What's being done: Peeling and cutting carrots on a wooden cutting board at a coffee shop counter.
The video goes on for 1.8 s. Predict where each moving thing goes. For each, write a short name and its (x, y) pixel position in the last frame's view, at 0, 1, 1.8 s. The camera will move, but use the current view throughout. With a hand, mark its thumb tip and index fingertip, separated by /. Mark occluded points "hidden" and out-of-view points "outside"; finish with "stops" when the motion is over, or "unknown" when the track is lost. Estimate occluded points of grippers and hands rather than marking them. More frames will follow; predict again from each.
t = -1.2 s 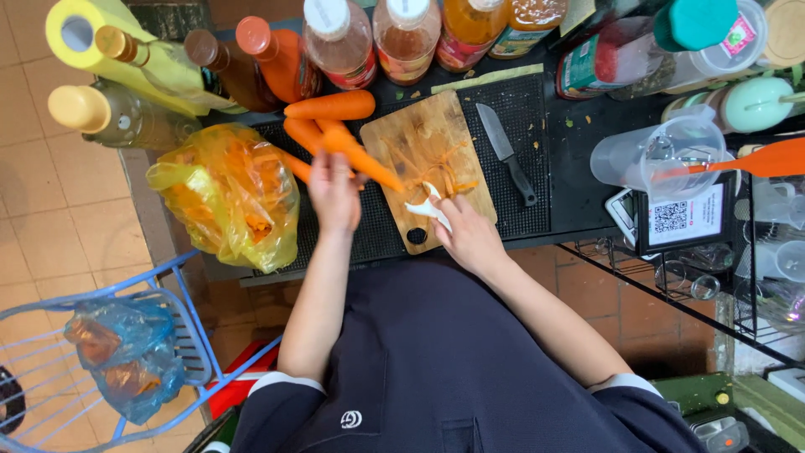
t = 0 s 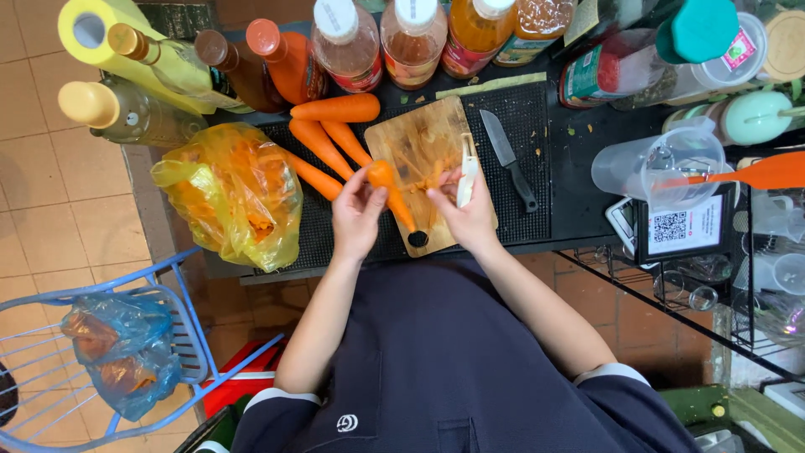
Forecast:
peeled carrot: (392, 194) (355, 209) (362, 211)
white vegetable peeler: (468, 174) (414, 203) (531, 104)
bunch of carrot peels: (436, 175) (411, 200) (510, 128)
left hand: (383, 189)/(377, 167) (339, 204)/(339, 185) (348, 201)/(347, 183)
right hand: (432, 194)/(450, 178) (409, 195)/(412, 179) (518, 119)/(532, 100)

